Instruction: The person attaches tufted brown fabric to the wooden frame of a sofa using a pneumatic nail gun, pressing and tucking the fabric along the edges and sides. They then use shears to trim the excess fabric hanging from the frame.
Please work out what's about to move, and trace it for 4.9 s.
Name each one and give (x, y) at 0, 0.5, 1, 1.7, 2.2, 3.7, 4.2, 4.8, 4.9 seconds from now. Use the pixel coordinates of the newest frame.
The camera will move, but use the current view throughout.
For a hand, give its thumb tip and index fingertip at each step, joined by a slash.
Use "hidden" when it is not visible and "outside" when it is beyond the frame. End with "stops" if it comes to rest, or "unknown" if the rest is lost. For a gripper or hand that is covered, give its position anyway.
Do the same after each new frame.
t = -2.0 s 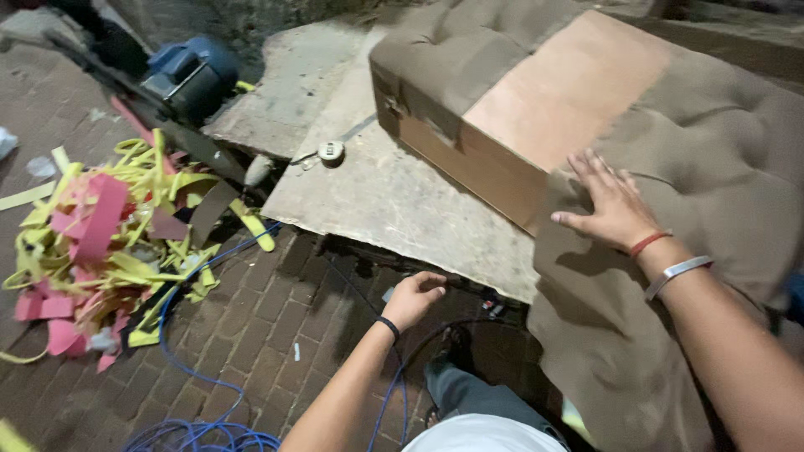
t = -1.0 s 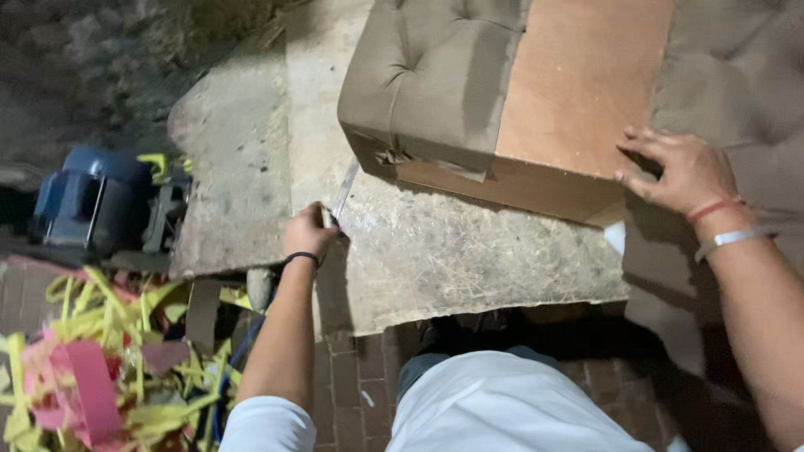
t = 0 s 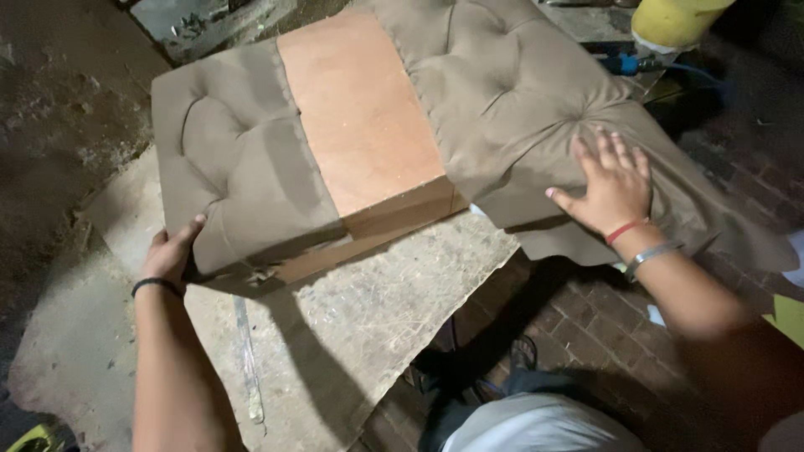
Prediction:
white tape measure: (210, 365) (194, 375) stops
partly upholstered wooden sofa frame: (364, 132) (390, 168) (407, 173) (387, 142) stops
tufted brown fabric: (559, 132) (560, 94) (575, 92) (545, 100) (562, 103) (575, 114) (565, 110) (553, 103) (552, 103)
left hand: (199, 216)/(185, 223) (254, 357)/(220, 376) (490, 220)/(499, 167) (410, 206)/(394, 196) (499, 173)/(493, 187) (499, 210)/(509, 198) (491, 201)/(476, 189) (469, 171)/(472, 188) (468, 174)/(471, 192)
right hand: (551, 193)/(576, 137) (590, 160)/(588, 108) (552, 193)/(564, 127) (560, 138)/(585, 92) (542, 229)/(556, 166) (538, 217)/(530, 205) (511, 199)/(506, 196) (498, 199)/(497, 196) (503, 202)/(500, 199)

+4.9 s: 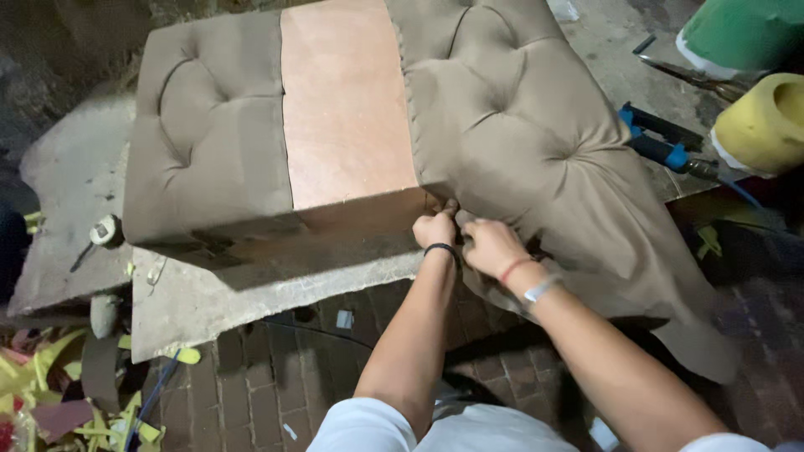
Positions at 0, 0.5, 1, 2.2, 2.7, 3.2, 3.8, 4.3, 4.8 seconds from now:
tufted brown fabric: (553, 169) (546, 180) (525, 156) (572, 176) (573, 172) (565, 169) (555, 173) stops
blue pneumatic nail gun: (656, 142) (640, 136) (611, 139) (478, 249) (468, 238) (468, 236) (449, 231) (470, 222) (522, 298)
left hand: (454, 198)/(449, 217) (435, 209)/(429, 217) (421, 188)/(412, 199) (470, 204)/(466, 208) (465, 208)/(463, 215) (455, 208)/(456, 210) (408, 233)/(409, 230) (388, 192)/(376, 160) (399, 243)/(400, 224)
right hand: (458, 241)/(460, 237) (641, 163)/(651, 138) (596, 154)/(610, 124) (470, 264)/(486, 235) (464, 258)/(474, 231) (461, 254)/(471, 239) (446, 250)/(454, 237) (460, 238)/(472, 232) (504, 323)/(516, 315)

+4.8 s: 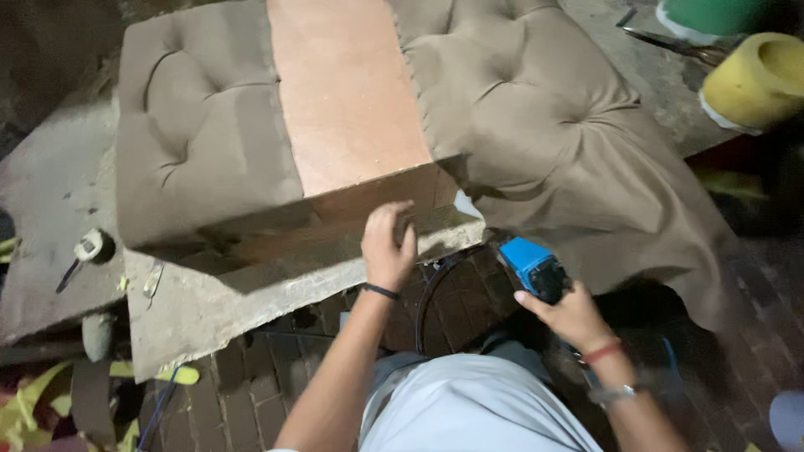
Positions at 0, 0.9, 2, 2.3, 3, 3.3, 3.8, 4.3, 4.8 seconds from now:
tufted brown fabric: (565, 141) (558, 113) (578, 111) (566, 101) (555, 98) (552, 98) (555, 100) (520, 110) (513, 92)
blue pneumatic nail gun: (534, 270) (588, 88) (595, 90) stops
left hand: (407, 226)/(407, 205) (572, 220)/(555, 210) (604, 227)/(579, 211) (571, 208)/(551, 225) (619, 233)/(605, 254) (637, 248)/(604, 256) (644, 277)/(642, 259) (567, 158)/(565, 128) (501, 135)/(503, 103)
right hand: (520, 296)/(529, 287) (577, 113)/(572, 80) (631, 143)/(620, 135) (588, 144)/(573, 132) (619, 170)/(630, 162) (627, 177)/(624, 171) (620, 184)/(612, 180) (616, 198)/(614, 189) (566, 114)/(553, 118)

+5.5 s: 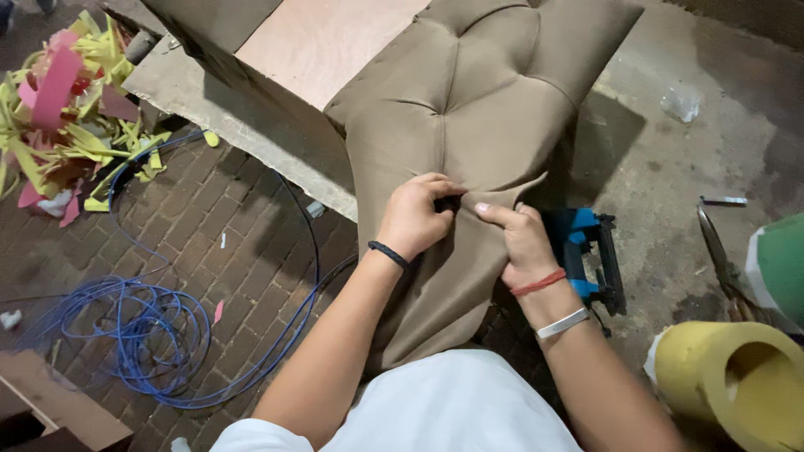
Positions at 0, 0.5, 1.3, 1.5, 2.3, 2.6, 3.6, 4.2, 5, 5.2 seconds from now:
tufted brown fabric: (446, 163) (447, 169) (455, 170) (444, 183) (434, 172) (433, 171) (414, 145) (414, 152) (421, 162) (418, 159)
blue pneumatic nail gun: (587, 254) (587, 254) (587, 254) (587, 254) (587, 254) (587, 254) (587, 254) (587, 254) (531, 277) (525, 277)
left hand: (444, 211)/(461, 189) (428, 188)/(439, 173) (447, 211)/(449, 205) (441, 267)/(444, 223) (482, 239)/(495, 222) (477, 235)/(492, 208) (475, 198)/(451, 139) (457, 227)/(458, 157) (458, 232)/(460, 163) (457, 232)/(460, 164)
right hand: (483, 206)/(470, 198) (489, 230)/(482, 217) (496, 237)/(491, 224) (495, 241)/(493, 233) (511, 244)/(500, 231) (506, 229)/(501, 219) (470, 222)/(461, 216) (510, 247)/(524, 227) (495, 277)/(484, 266) (492, 278)/(481, 267)

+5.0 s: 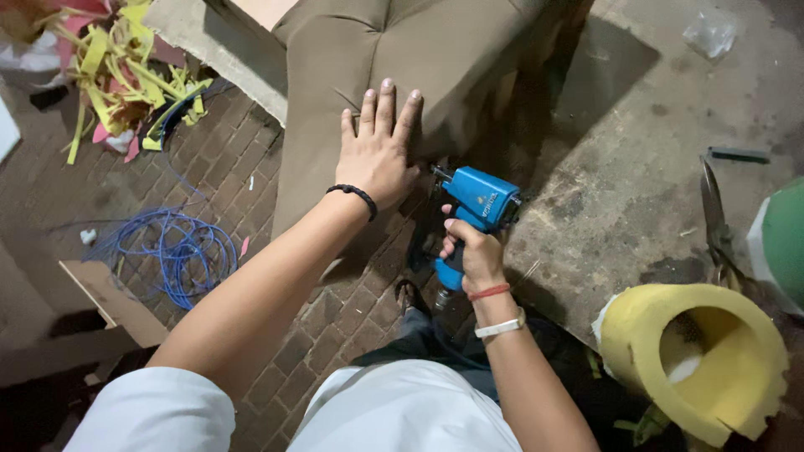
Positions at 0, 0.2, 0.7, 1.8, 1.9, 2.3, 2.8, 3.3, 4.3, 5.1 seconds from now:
tufted brown fabric: (371, 88) (367, 85) (369, 76) (370, 77) (366, 75) (370, 79) (371, 91) (369, 92) (366, 83) (387, 75)
blue pneumatic nail gun: (467, 216) (462, 217) (476, 215) (513, 158) (511, 133) (519, 121) (522, 172) (500, 173) (465, 205) (531, 97)
left hand: (415, 171)/(413, 91) (414, 171)/(413, 93) (414, 171)/(411, 92) (454, 75)/(447, 25) (452, 81)/(447, 31) (456, 104)/(462, 46) (449, 142)/(478, 95) (440, 150)/(474, 90) (419, 140)/(426, 87) (496, 74)/(504, 10)
right hand: (449, 220)/(442, 209) (446, 221)/(439, 211) (459, 211)/(456, 218) (487, 143)/(489, 153) (479, 116)/(489, 127) (470, 120)/(479, 126) (492, 173)/(491, 187) (474, 180)/(473, 185) (453, 223)/(448, 214) (498, 93)/(502, 101)

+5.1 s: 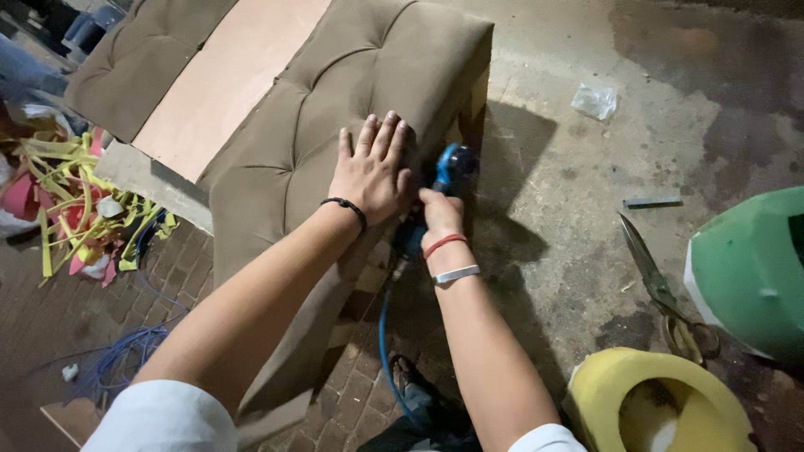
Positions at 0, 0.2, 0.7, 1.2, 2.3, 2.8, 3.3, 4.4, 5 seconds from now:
tufted brown fabric: (308, 195) (306, 201) (304, 205) (305, 205) (286, 198) (286, 198) (272, 279) (284, 262) (337, 260)
blue pneumatic nail gun: (445, 186) (450, 173) (455, 217) (456, 215) (447, 230) (274, 210) (233, 237) stops
left hand: (407, 174)/(400, 121) (415, 182)/(404, 121) (401, 163)/(406, 113) (413, 166)/(401, 115) (368, 165)/(369, 132) (327, 326)/(309, 269) outside/(251, 390) (221, 409)/(222, 407) outside/(291, 447)
right hand: (419, 183)/(425, 189) (426, 177)/(430, 186) (439, 226)/(441, 236) (441, 220)/(441, 230) (458, 219)/(435, 222) (320, 227)/(318, 160) (341, 350)/(342, 328) (312, 432)/(306, 416) (370, 448)/(364, 436)

